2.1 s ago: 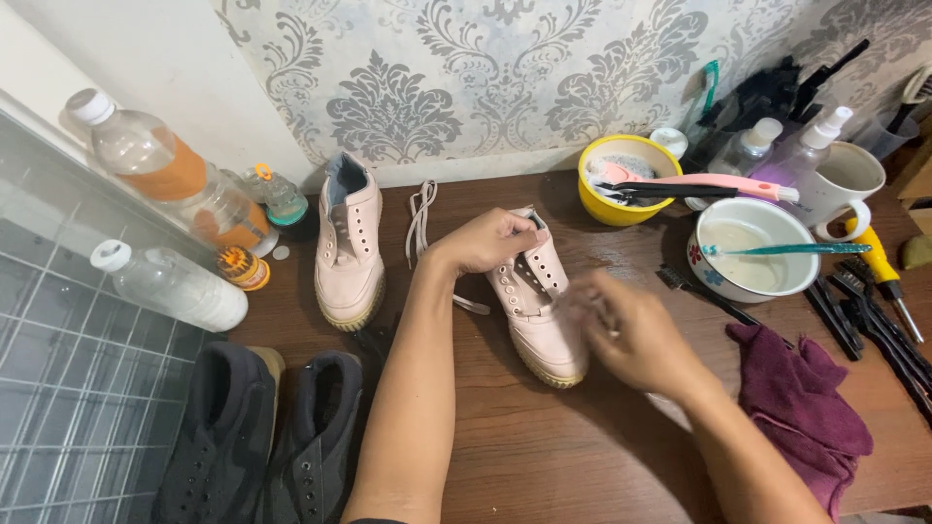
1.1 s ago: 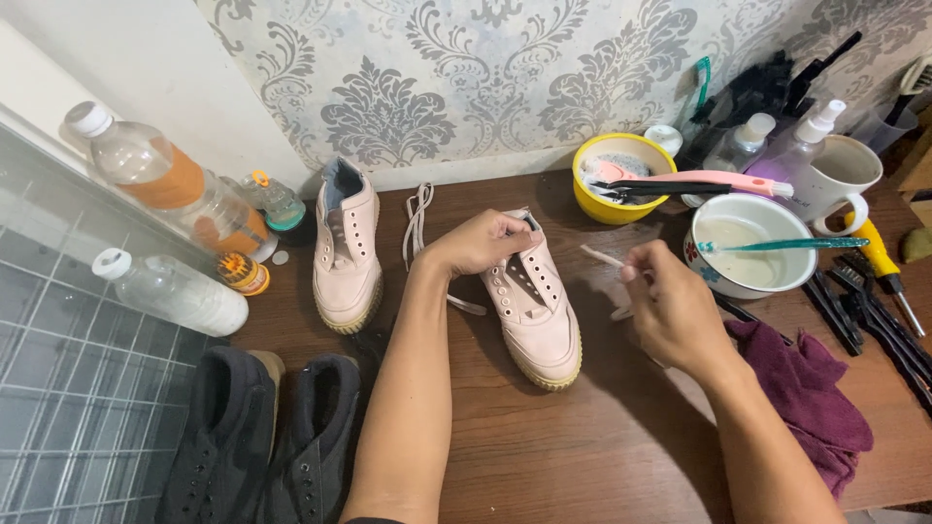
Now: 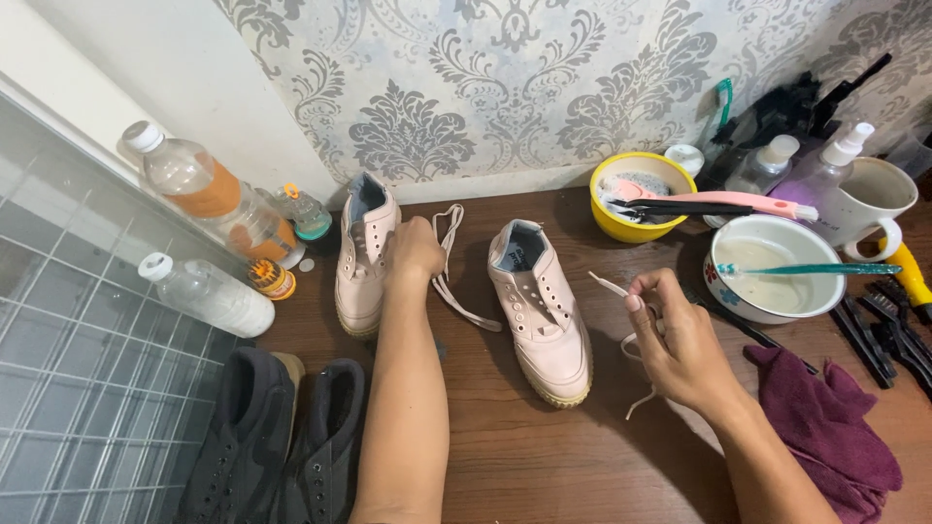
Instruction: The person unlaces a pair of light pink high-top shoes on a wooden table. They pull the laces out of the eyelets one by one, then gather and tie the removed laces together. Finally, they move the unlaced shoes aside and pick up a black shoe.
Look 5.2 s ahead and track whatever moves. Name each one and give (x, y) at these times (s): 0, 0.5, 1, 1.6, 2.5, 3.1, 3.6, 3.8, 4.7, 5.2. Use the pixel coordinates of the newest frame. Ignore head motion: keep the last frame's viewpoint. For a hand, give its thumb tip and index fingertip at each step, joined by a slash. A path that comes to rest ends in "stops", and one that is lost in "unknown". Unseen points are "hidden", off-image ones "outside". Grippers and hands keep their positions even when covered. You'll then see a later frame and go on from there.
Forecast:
light pink shoelace: (635, 338) (632, 341) (631, 343) (633, 341) (569, 252) (595, 192) (534, 208) (533, 206) (568, 225) (578, 238)
left hand: (434, 254)/(425, 246) (447, 244)/(448, 243) (449, 239)/(460, 241) (453, 245)/(451, 231) (510, 211)/(494, 172) (549, 171)/(522, 135) (502, 161)/(485, 140) (510, 159)/(497, 138) (549, 172)/(537, 157) (560, 179)/(550, 176)
right hand: (635, 302)/(632, 300) (631, 304)/(627, 302) (626, 307)/(623, 304) (633, 303)/(630, 302) (508, 211)/(489, 219) (549, 190)/(543, 190) (539, 238)/(537, 243) (537, 241)/(540, 247) (571, 197)/(560, 181) (563, 194)/(561, 186)

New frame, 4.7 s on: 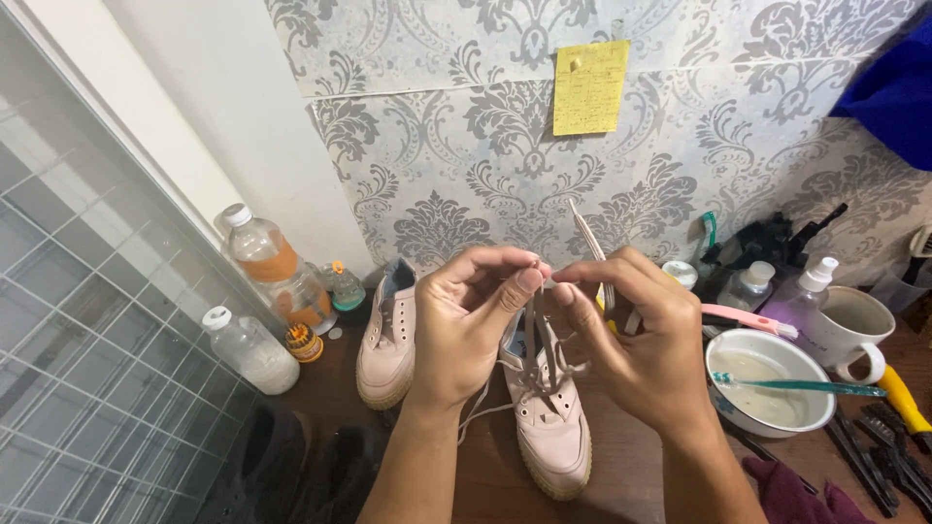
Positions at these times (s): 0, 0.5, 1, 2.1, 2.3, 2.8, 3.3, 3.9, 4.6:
light pink shoelace: (556, 313) (564, 324) (569, 331) (558, 340) (562, 342) (576, 340) (613, 327) (612, 261) (656, 276)
light pink shoelace: (532, 323) (546, 335) (552, 341) (537, 343) (540, 342) (537, 342) (538, 368) (502, 353) (444, 358)
left hand: (542, 272)/(535, 261) (551, 278)/(545, 275) (571, 305)/(559, 288) (550, 289)/(548, 274) (555, 294)/(551, 278) (553, 295)/(554, 289) (573, 308)/(575, 305) (479, 279)/(486, 275) (423, 250)/(425, 247)
right hand: (559, 292)/(552, 280) (554, 289)/(552, 283) (564, 306)/(567, 312) (555, 298)/(559, 306) (560, 296)/(560, 311) (566, 294)/(561, 293) (608, 272)/(611, 255) (738, 264)/(717, 250) (899, 299)/(888, 282)

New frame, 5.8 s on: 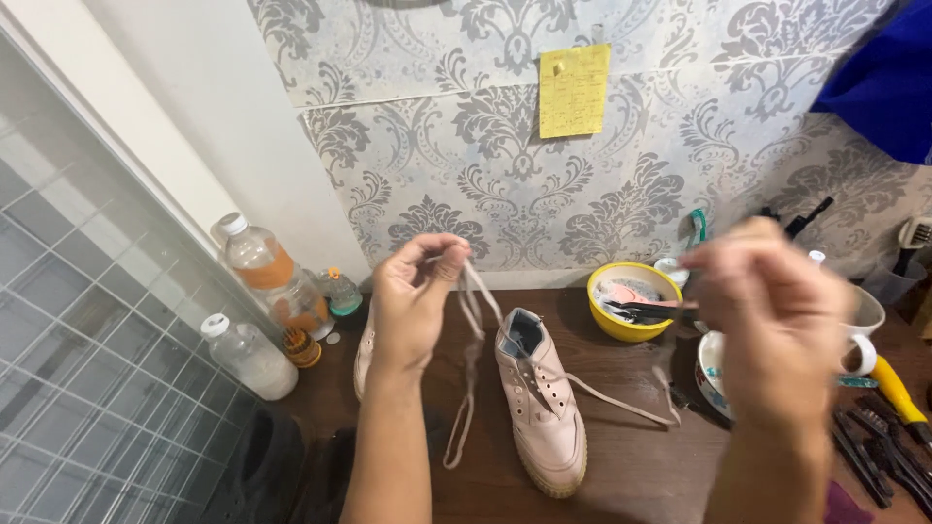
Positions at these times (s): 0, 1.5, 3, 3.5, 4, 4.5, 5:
light pink shoelace: (612, 396) (583, 378) (557, 324) (605, 273) (544, 306) (540, 285) (539, 280)
light pink shoelace: (473, 346) (518, 367) (532, 339) (581, 283) (539, 305) (535, 281) (532, 278)
left hand: (464, 252)/(464, 245) (562, 287)/(556, 279) (468, 289)/(453, 260) (536, 282)/(534, 326) (546, 280)/(553, 306) (540, 271)/(545, 312) (536, 269)/(543, 301)
right hand: (735, 249)/(704, 264) (554, 310)/(564, 342) (598, 303)/(621, 332) (673, 253)/(660, 266) (578, 332)/(581, 338) (577, 256)/(582, 239) (553, 292)/(554, 289)

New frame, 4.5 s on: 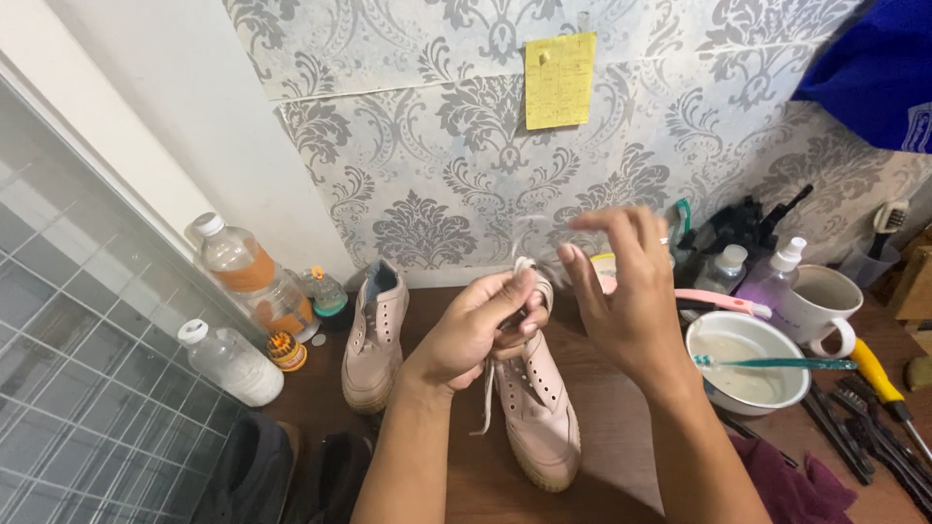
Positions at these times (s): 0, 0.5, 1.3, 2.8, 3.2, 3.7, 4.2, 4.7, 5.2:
light pink shoelace: (532, 284) (530, 278) (536, 257) (553, 282) (544, 295) (536, 298) (520, 313) (522, 316) (498, 331)
light pink shoelace: (526, 279) (523, 277) (525, 257) (550, 285) (541, 298) (532, 298) (516, 313) (517, 316) (494, 330)
left hand: (531, 269)/(537, 311) (527, 267)/(535, 299) (519, 250)/(542, 273) (535, 273)/(533, 294) (534, 274)/(527, 320) (525, 271)/(521, 313) (529, 282)/(521, 312) (509, 263)/(505, 306) (490, 259)/(491, 296)
right hand: (568, 253)/(572, 235) (545, 290)/(546, 287) (573, 263)/(548, 262) (555, 304)/(574, 295) (540, 304)/(565, 312) (527, 317)/(554, 317) (532, 336)/(537, 324) (529, 331)/(531, 332) (516, 361)/(547, 372)

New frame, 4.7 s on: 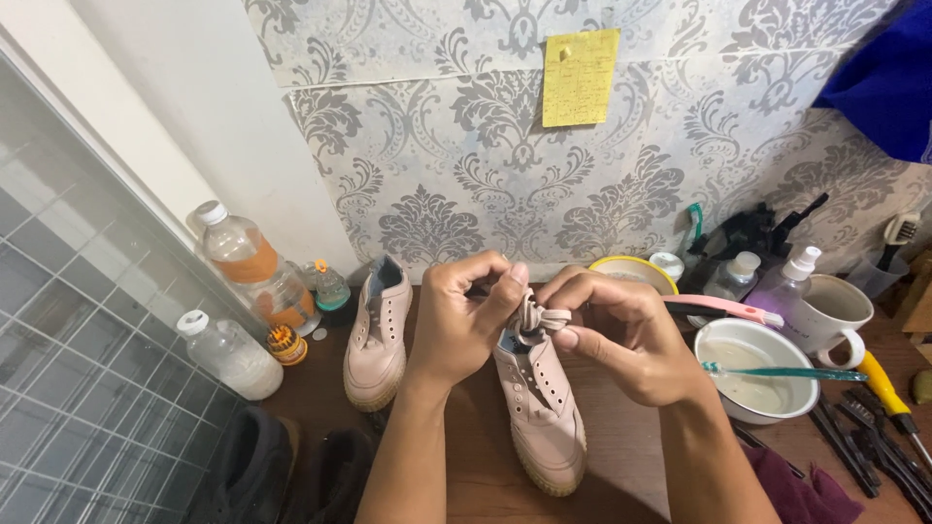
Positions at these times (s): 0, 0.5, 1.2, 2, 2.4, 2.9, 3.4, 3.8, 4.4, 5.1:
light pink shoelace: (537, 316) (513, 331) (511, 313) (527, 287) (596, 274) (519, 268) (363, 256) (383, 293) (372, 281) (344, 243)
light pink shoelace: (532, 316) (509, 330) (505, 311) (522, 285) (590, 276) (512, 268) (360, 256) (383, 296) (371, 283) (341, 246)
left hand: (525, 261)/(519, 305) (507, 256)/(504, 294) (493, 247)/(493, 277) (497, 264)/(510, 267) (564, 298)/(570, 292) (485, 237)/(544, 232) (384, 244)/(365, 261) (381, 309)/(376, 298) (377, 296)/(367, 282) (355, 246)/(344, 234)
right hand: (544, 332)/(546, 333) (533, 363)/(563, 375) (545, 360)/(571, 377) (552, 320)/(556, 324) (609, 280)/(621, 264) (563, 296)/(566, 288) (564, 340)/(553, 310) (574, 349)/(557, 314) (576, 353)/(559, 311) (566, 354)/(552, 315)

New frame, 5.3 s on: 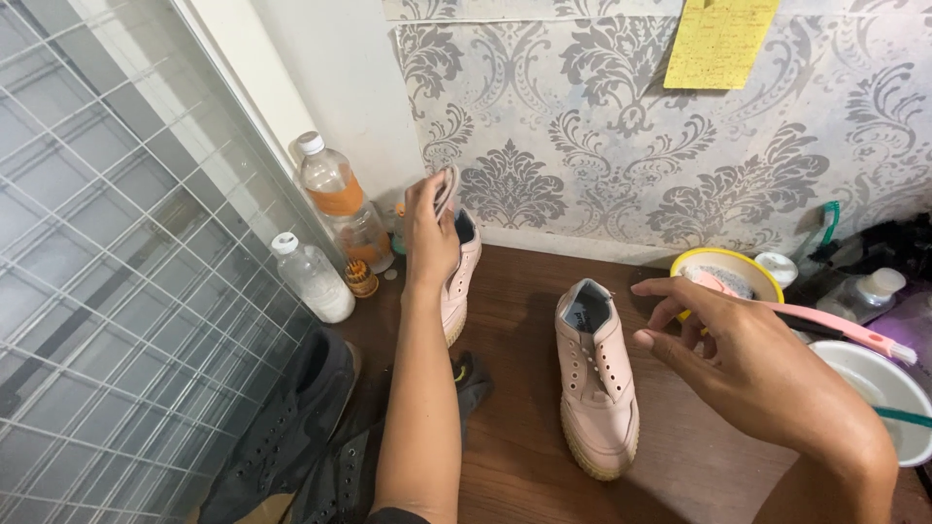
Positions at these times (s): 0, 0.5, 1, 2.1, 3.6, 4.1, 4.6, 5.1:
light pink shoe: (597, 381) (597, 381) (597, 381) (597, 381) (595, 382) (504, 292) stops
light pink shoelace: (446, 192) (458, 182) (460, 205) (465, 221) hidden (450, 221) stops
light pink shoelace: (444, 195) (458, 185) (461, 207) (466, 222) hidden (453, 222) stops
left hand: (446, 206)/(443, 173) (457, 215)/(450, 166) (469, 227)/(459, 198) (459, 229)/(456, 249) (463, 185)/(466, 164) (292, 205)/(309, 191) (312, 211)/(332, 194) (806, 472)/(815, 451)
right hand: (641, 340)/(631, 297) (639, 342)/(632, 295) (639, 341)/(632, 296) (642, 339)/(634, 293) (589, 339)/(599, 328) (523, 260)/(540, 262) (499, 289)/(510, 253) (458, 417)/(453, 385)

